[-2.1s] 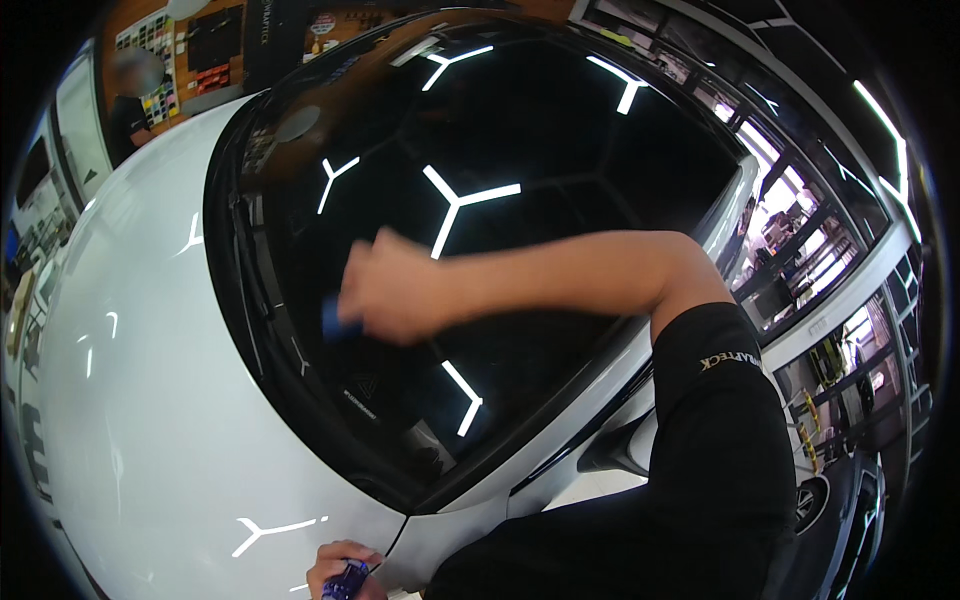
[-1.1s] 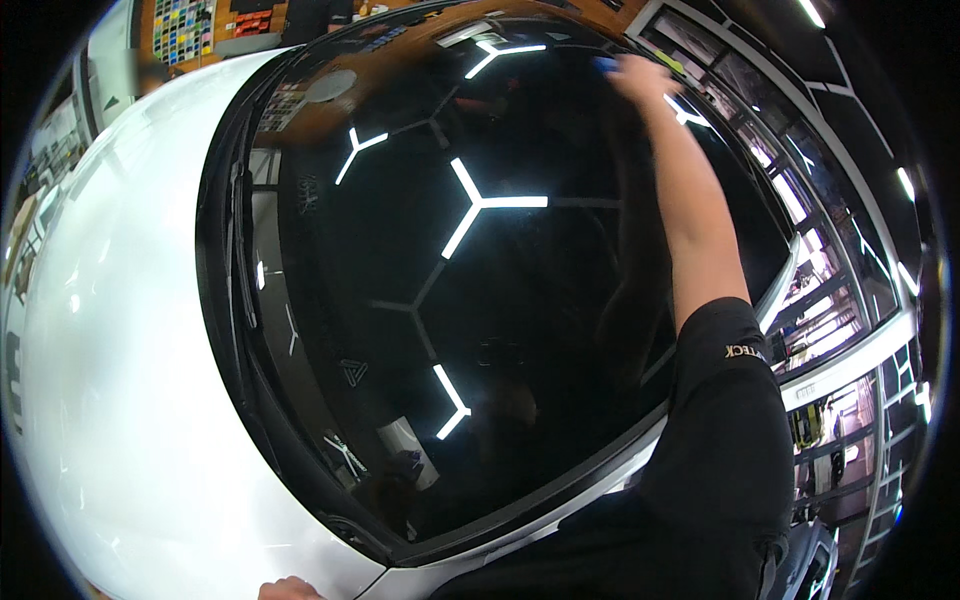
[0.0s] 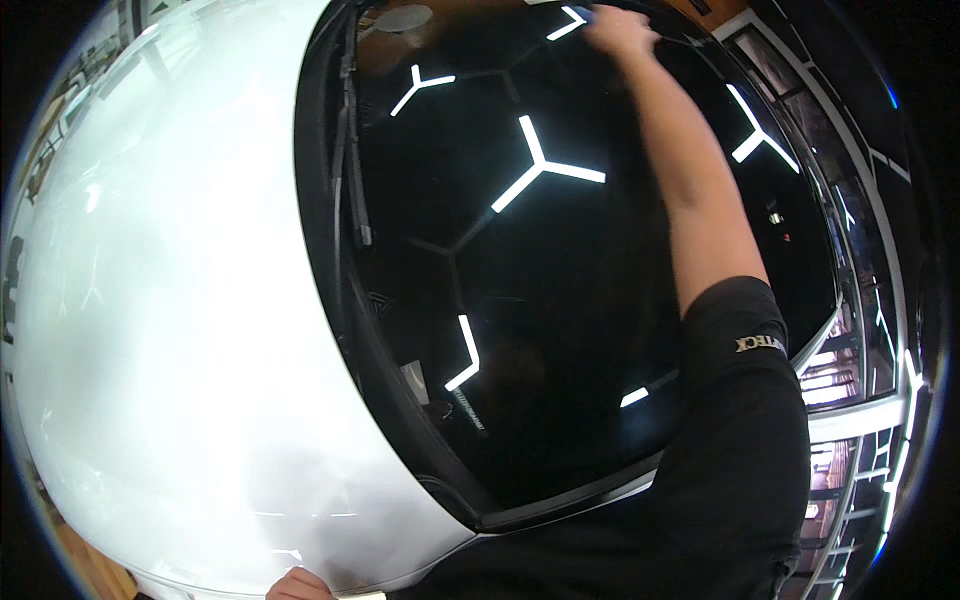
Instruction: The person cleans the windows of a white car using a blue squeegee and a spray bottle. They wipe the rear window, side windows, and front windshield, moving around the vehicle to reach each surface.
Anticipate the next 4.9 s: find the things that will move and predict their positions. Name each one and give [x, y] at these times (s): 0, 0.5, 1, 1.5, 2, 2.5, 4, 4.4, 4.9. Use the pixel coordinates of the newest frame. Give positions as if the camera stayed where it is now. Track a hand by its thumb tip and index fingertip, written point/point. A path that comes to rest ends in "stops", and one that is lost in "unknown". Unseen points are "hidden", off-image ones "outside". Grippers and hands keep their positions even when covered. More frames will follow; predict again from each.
blue applicator block: [586, 16] [490, 390] [473, 424] [465, 355] [513, 448] [536, 448] [597, 559] [654, 496] [708, 436]
small purple bottle: hidden outside outside outside outside outside outside outside [680, 595]
left hand: outside outside outside outside outside outside outside outside/[666, 594] outside/[677, 585]
right hand: [610, 37]/[615, 26] [537, 360]/[512, 371] [531, 399]/[512, 391] [526, 355]/[516, 328] [563, 441]/[560, 418] [588, 446]/[594, 407] [605, 559]/[604, 559] [654, 500]/[658, 494] [700, 440]/[714, 438]

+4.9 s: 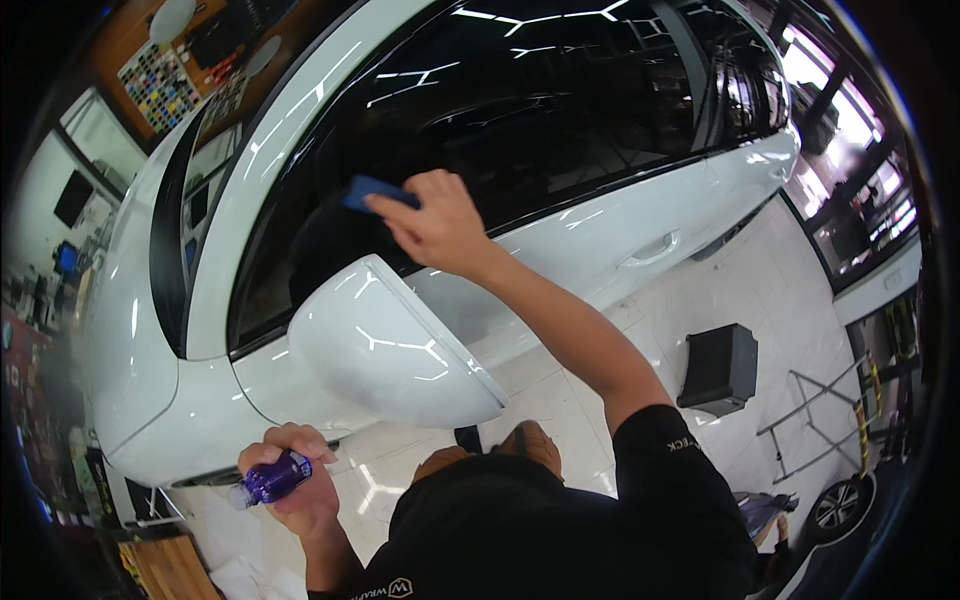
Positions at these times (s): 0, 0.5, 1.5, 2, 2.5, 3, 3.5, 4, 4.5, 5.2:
blue applicator block: [379, 196] [394, 83] [368, 203] [467, 23] [451, 140] [540, 30] [706, 15] [704, 34] [708, 25] [597, 19]
small purple bottle: [274, 478] [329, 521] [358, 543] [382, 542] [425, 503] hidden hidden hidden hidden hidden
left hand: [282, 518]/[270, 450] [352, 566]/[310, 503] [385, 572]/[338, 511] [418, 573]/[356, 515] [459, 527]/[389, 461] [442, 524]/[400, 473] [471, 517]/[465, 476] [514, 528]/[457, 450] [534, 519]/[413, 484] [551, 461]/[436, 424]
right hand: [405, 213]/[385, 192] [421, 112]/[416, 94] [400, 204]/[366, 202] [490, 55]/[472, 35] [473, 162]/[458, 152] [547, 55]/[539, 37] [705, 18]/[712, 11] [699, 41]/[707, 33] [705, 32]/[712, 26] [605, 54]/[600, 40]

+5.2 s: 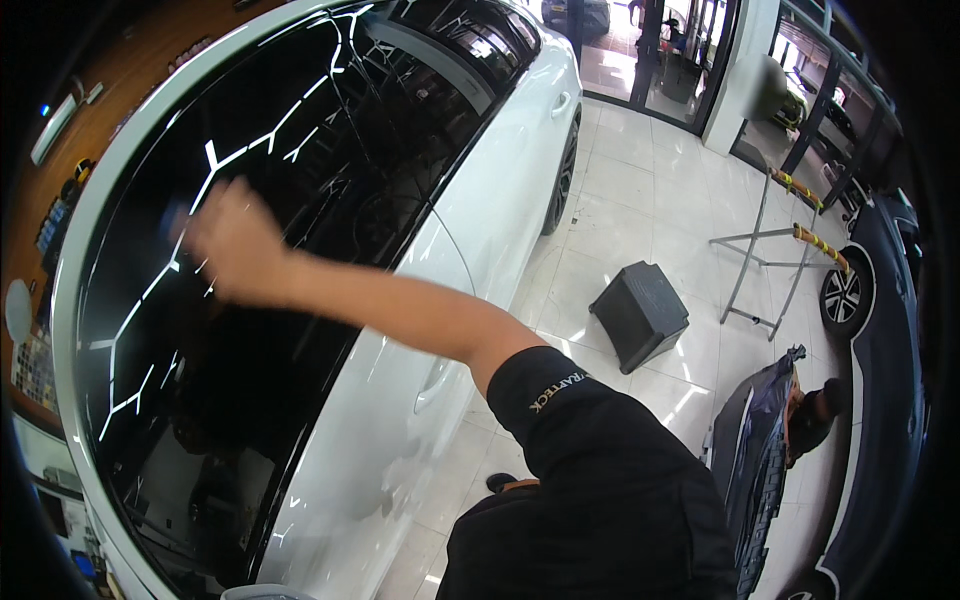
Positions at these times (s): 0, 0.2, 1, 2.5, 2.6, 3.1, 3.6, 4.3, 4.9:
blue applicator block: [177, 222] [191, 242] [270, 153] [126, 468] [135, 490] [227, 537] [359, 206] [146, 289] [463, 531]
right hand: [211, 247]/[198, 237] [228, 263]/[206, 249] [267, 172]/[277, 144] [152, 470]/[126, 471] [170, 500]/[149, 499] [249, 528]/[231, 533] [353, 220]/[356, 199] [154, 309]/[159, 283] [469, 531]/[462, 522]

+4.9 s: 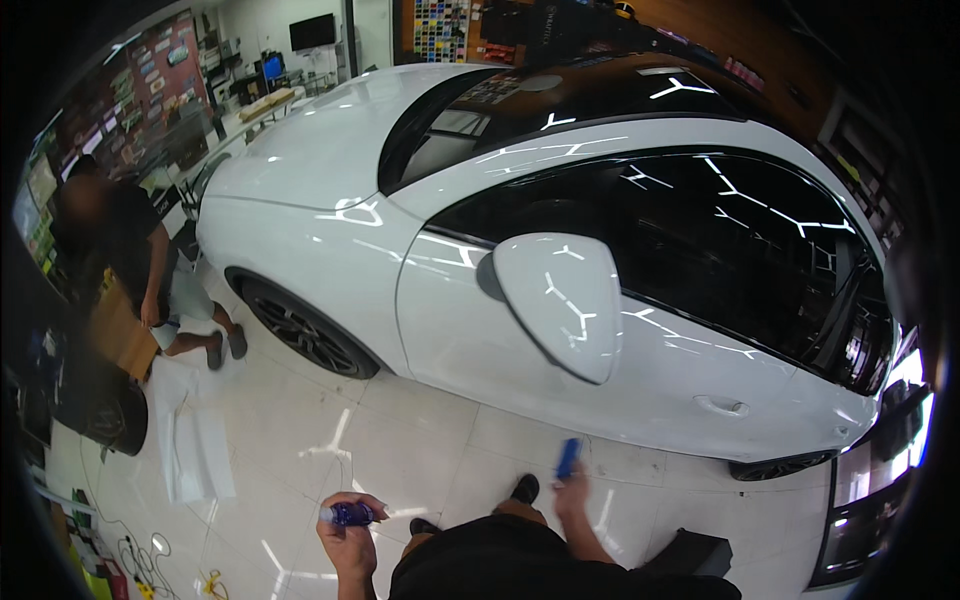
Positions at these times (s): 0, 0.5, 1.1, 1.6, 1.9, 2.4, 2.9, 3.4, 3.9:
blue applicator block: [569, 459] [378, 402] [252, 300] [181, 270] [183, 260] [172, 200] [198, 169] [221, 138] [248, 101]
small purple bottle: [348, 514] [240, 451] [169, 337] [121, 297] [120, 278] [125, 221] [150, 162] [206, 102] [249, 60]
left hand: [354, 531]/[352, 499] [247, 458]/[249, 436] [167, 337]/[172, 333] [121, 295]/[127, 294] [119, 275]/[124, 275] [123, 218]/[129, 221] [145, 162]/[155, 160] [203, 99]/[213, 97] [246, 62]/[252, 60]
right hand: [577, 464]/[573, 457] [386, 401]/[380, 392] [258, 295]/[258, 294] [183, 262]/[184, 269] [185, 253]/[185, 260] [175, 196]/[173, 202] [200, 166]/[198, 171] [221, 136]/[221, 139] [246, 100]/[251, 102]

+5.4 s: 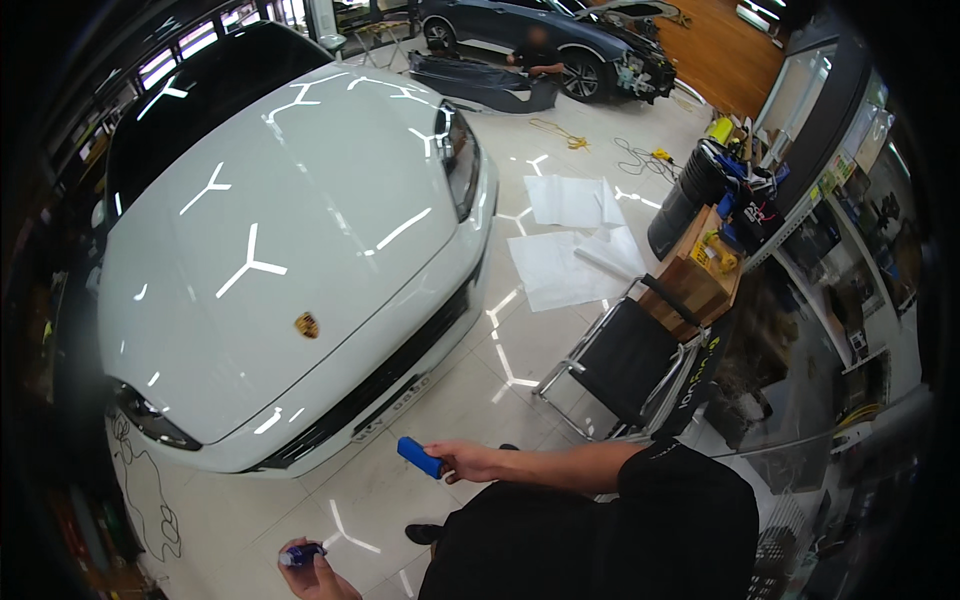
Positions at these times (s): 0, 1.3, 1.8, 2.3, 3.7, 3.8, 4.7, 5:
blue applicator block: [422, 457] [162, 501] [132, 499] [122, 490] [94, 369] [89, 356] [68, 329] [64, 318]
small purple bottle: [300, 556] hidden hidden hidden [75, 378] [73, 368] [61, 330] [60, 317]
right hand: [427, 450]/[417, 455] [160, 497]/[163, 497] [131, 498]/[133, 494] [120, 487]/[124, 485] [93, 375]/[95, 366] [89, 360]/[90, 352] [67, 333]/[68, 327] [65, 323]/[66, 318]

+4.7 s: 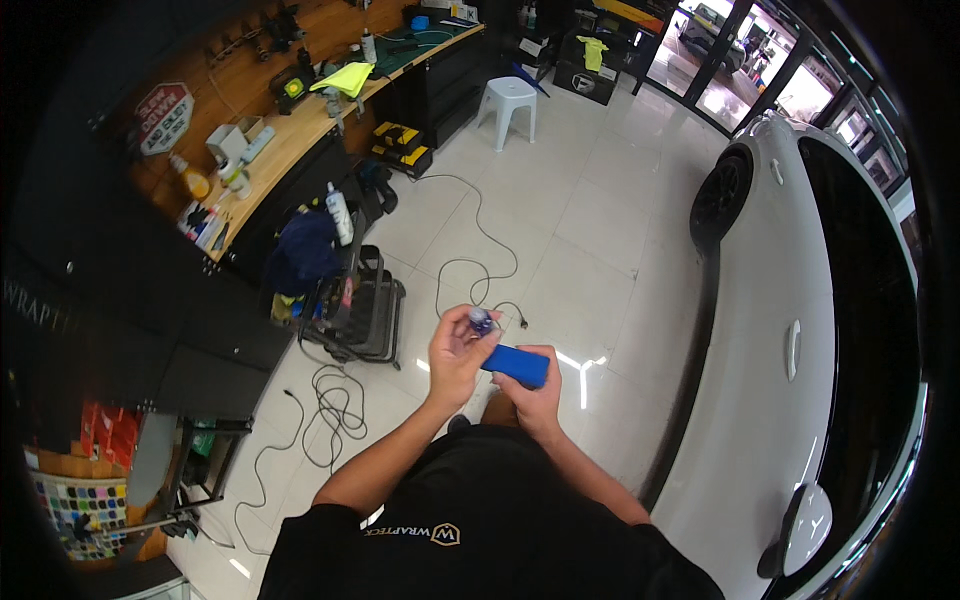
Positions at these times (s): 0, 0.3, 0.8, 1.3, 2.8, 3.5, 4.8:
blue applicator block: [514, 364] [502, 215] [418, 115] [434, 44] [442, 32] [451, 29] [483, 26]
small purple bottle: [480, 321] [488, 180] [394, 101] [420, 34] [420, 32] [430, 28] [464, 26]
small black bottle cap: hidden hidden hidden hidden hidden [441, 31] [461, 11]
left hand: [494, 337]/[479, 310] [501, 188]/[486, 172] [404, 100]/[393, 100] [427, 35]/[418, 31] [426, 30]/[415, 33] [436, 26]/[425, 28] [470, 25]/[461, 26]
right hand: [495, 375]/[519, 352] [488, 229]/[505, 215] [474, 135]/[470, 131] [489, 75]/[486, 75] [445, 32]/[444, 38] [441, 33]/[437, 33] [461, 10]/[455, 12]

